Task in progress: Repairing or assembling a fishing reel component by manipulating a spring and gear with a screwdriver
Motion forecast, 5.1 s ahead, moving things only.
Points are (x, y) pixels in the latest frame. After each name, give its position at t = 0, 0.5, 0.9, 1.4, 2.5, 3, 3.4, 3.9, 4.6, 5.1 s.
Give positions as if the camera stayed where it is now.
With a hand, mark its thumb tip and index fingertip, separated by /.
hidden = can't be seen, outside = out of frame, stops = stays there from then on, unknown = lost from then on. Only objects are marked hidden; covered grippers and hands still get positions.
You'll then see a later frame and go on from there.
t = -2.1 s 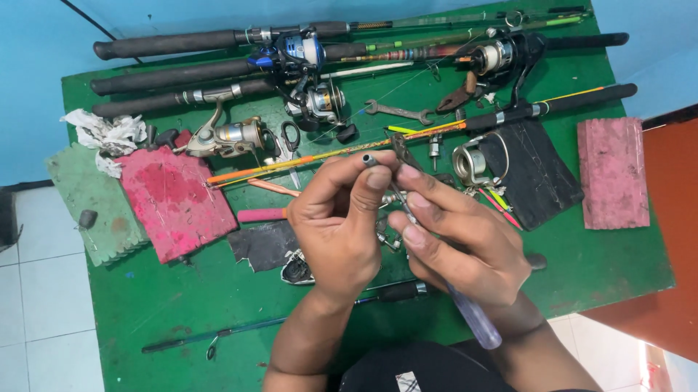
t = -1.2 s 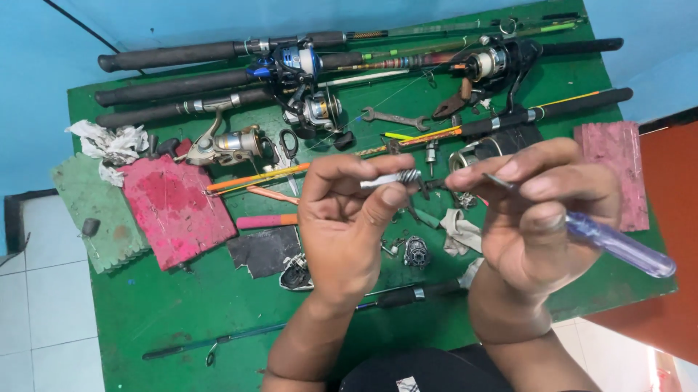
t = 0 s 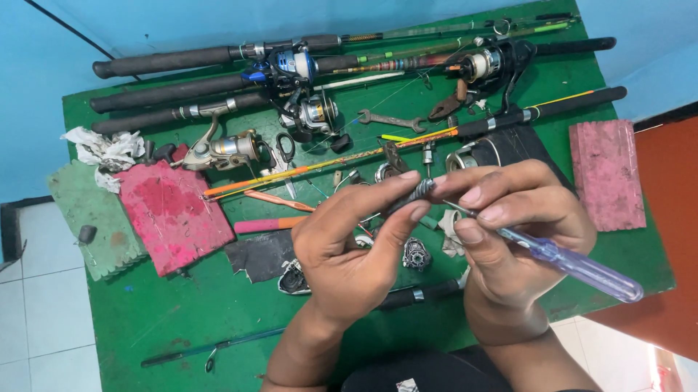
small metal pinion gear shaft: (414, 194) (422, 193) (423, 196) (424, 194) (427, 198) (422, 191) (423, 192) (428, 198) (430, 203) (432, 204)
screwdriver with translucent purple handle: (541, 248) (546, 249) (558, 244) (552, 249) (516, 267) (513, 272) (498, 278) (501, 280) (486, 285) (510, 294)
left hand: (421, 203)/(410, 185) (423, 204)/(415, 185) (425, 205)/(424, 188) (420, 207)/(423, 189) (433, 215)/(424, 190) (419, 209)/(416, 184) (421, 208)/(415, 196) (423, 215)/(416, 199) (425, 218)/(420, 205) (427, 217)/(418, 205)
right hand: (462, 222)/(486, 216) (470, 227)/(495, 217) (497, 237)/(500, 214) (498, 233)/(505, 213) (452, 228)/(485, 232) (452, 230)/(477, 235) (446, 234)/(466, 236) (441, 232)/(456, 243) (439, 244)/(452, 235) (455, 252)/(484, 257)

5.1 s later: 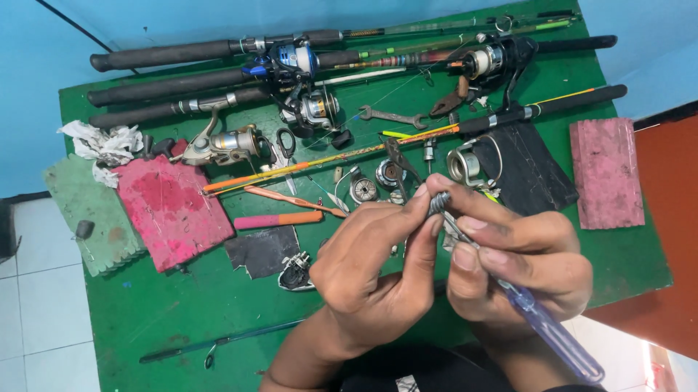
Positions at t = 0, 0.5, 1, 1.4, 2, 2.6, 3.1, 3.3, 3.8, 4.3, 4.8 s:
small metal pinion gear shaft: (437, 203) (434, 190) (440, 200) (448, 205) (452, 209) (451, 208) (453, 206) (452, 206) (452, 194) (460, 211) (462, 215)
screwdriver with translucent purple handle: (517, 294) (494, 287) (515, 295) (535, 293) (536, 292) (540, 291) (544, 300) (559, 291) (545, 284) (591, 257) (590, 243)
left hand: (432, 216)/(424, 204) (424, 206)/(419, 188) (434, 214)/(427, 205) (431, 211)/(433, 212) (423, 215)/(435, 217) (424, 217)/(437, 218) (433, 220)/(437, 216) (424, 214)/(434, 216) (432, 202)/(438, 211) (440, 218)/(442, 227) (442, 221)/(444, 233)
right hand: (460, 252)/(491, 256) (449, 229)/(451, 245) (466, 247)/(496, 257) (483, 243)/(514, 248) (484, 245)/(510, 251) (488, 246)/(512, 254) (482, 247)/(510, 258) (499, 242)/(530, 250) (482, 220)/(497, 249) (502, 228)/(536, 233) (506, 228)/(541, 231)

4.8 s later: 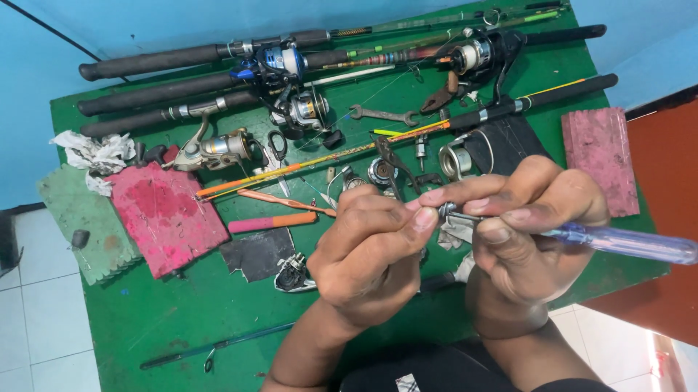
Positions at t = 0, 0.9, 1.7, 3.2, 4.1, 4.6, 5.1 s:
small metal pinion gear shaft: (446, 210) (423, 211) (408, 190) (419, 202) (447, 202) (423, 210) (421, 210)
screwdriver with translucent purple handle: (569, 233) (530, 255) (531, 255) (506, 291) (528, 269) (550, 270) (522, 290)
left hand: (428, 217)/(429, 228) (425, 220)/(408, 207) (407, 201)/(407, 163) (417, 210)/(411, 182) (436, 206)/(435, 192) (434, 226)/(429, 194) (430, 223)/(419, 208)
right hand: (489, 222)/(522, 223) (476, 220)/(478, 203) (482, 227)/(469, 178) (448, 255)/(474, 257) (478, 228)/(516, 234) (488, 235)/(543, 249) (458, 249)/(497, 262)

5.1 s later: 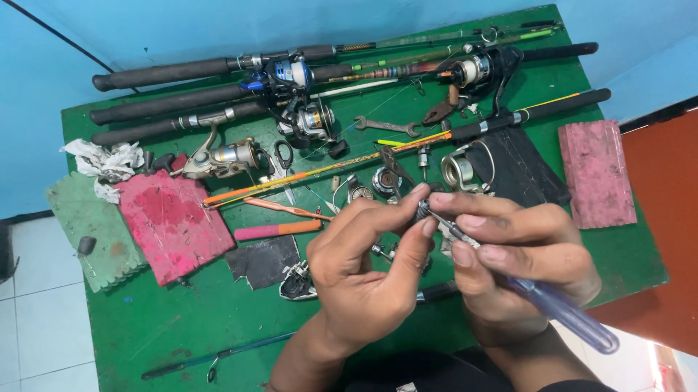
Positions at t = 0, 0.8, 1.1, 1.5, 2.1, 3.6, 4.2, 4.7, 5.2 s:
small metal pinion gear shaft: (422, 210) (422, 212) (439, 222) (424, 220) (418, 215) (426, 210) (404, 202) (407, 199) (414, 189)
screwdriver with translucent purple handle: (517, 283) (490, 293) (513, 287) (511, 288) (495, 287) (542, 233) (583, 231) (572, 251) (558, 229)
left hand: (430, 223)/(419, 208) (421, 220)/(415, 204) (441, 230)/(435, 214) (429, 232)/(419, 210) (423, 230)/(417, 204) (422, 219)/(421, 206) (415, 217)/(407, 186) (419, 216)/(414, 185) (428, 208)/(412, 165)
right hand: (457, 247)/(493, 257) (449, 250)/(465, 266) (475, 251)/(505, 261) (465, 258)/(496, 266) (450, 249)/(479, 264) (462, 229)/(498, 221) (516, 244)/(561, 199) (528, 254)/(507, 237) (493, 224)/(509, 212)

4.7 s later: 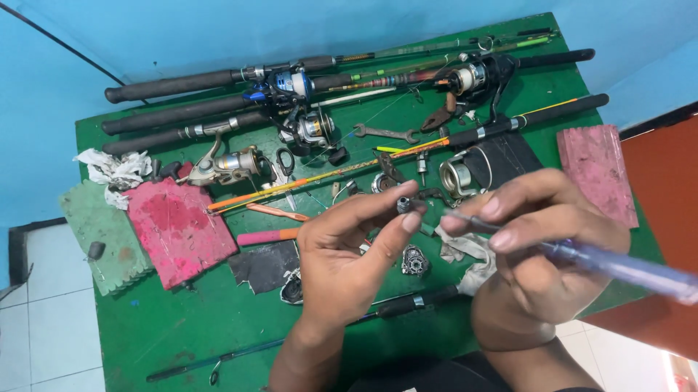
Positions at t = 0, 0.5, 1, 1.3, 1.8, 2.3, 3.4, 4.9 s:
screwdriver with translucent purple handle: (562, 252) (547, 231) (535, 248) (527, 249) (501, 274) (531, 239) (559, 245) (498, 274)
left hand: (415, 220)/(410, 191) (425, 213)/(409, 172) (425, 216)/(416, 189) (417, 212)/(408, 185) (407, 201)/(401, 192) (419, 210)/(412, 204) (409, 216)/(406, 189) (412, 210)/(401, 197)
right hand: (519, 255)/(500, 240) (485, 227)/(499, 215) (488, 237)/(519, 227) (469, 236)/(504, 229) (449, 248)/(458, 236) (472, 227)/(479, 221) (515, 227)/(528, 208) (456, 259)/(484, 264)

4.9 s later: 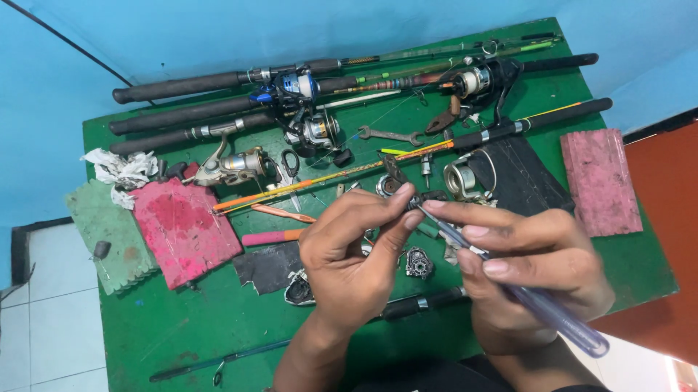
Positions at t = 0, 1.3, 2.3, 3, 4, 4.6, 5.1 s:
small metal pinion gear shaft: (414, 203) (427, 228) (444, 236) (425, 223) (417, 205) (416, 200) (411, 204)
screwdriver with translucent purple handle: (506, 281) (550, 258) (572, 254) (571, 229) (487, 241) stops
left hand: (419, 216)/(408, 202) (430, 233)/(423, 224) (446, 250)/(437, 226) (430, 234)/(425, 210) (423, 218)/(420, 193) (417, 211)/(415, 192) (411, 210)/(407, 198)
right hand: (463, 265)/(492, 270) (483, 252)/(524, 250) (520, 255)/(552, 243) (542, 237)/(545, 222) (469, 247)/(437, 202) (466, 242)/(435, 192) (458, 235)/(430, 194)

